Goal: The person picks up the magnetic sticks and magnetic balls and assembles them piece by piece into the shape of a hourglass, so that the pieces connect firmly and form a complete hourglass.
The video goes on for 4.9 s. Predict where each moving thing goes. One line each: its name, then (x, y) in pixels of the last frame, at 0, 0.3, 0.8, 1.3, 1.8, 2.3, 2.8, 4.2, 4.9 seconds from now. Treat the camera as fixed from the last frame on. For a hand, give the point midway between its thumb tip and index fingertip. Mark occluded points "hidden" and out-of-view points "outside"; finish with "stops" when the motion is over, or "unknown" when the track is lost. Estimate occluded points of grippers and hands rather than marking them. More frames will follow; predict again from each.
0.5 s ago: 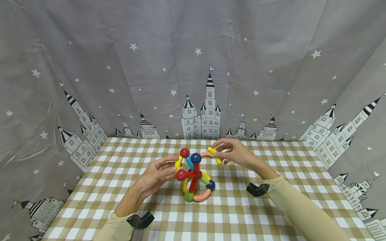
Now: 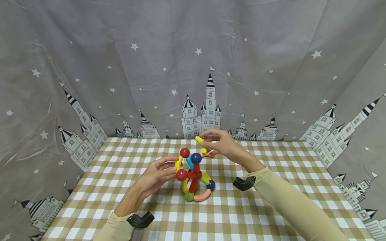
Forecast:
yellow curved magnetic stick: (203, 143) (198, 144) (198, 146) (198, 149) stops
right hand: (193, 141) (189, 141) (187, 143) (188, 147) (188, 148) (189, 148) (189, 148) (200, 150) (197, 152)

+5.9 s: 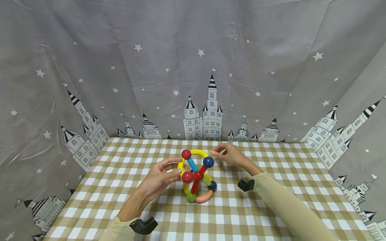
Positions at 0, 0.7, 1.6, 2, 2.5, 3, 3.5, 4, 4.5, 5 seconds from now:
peach curved magnetic stick: (216, 153) (224, 163) (218, 176) (214, 177) (207, 178) (205, 177) (205, 174) stops
right hand: (206, 154) (213, 160) (209, 172) (205, 173) (199, 174) (198, 171) (198, 168) (199, 168) stops

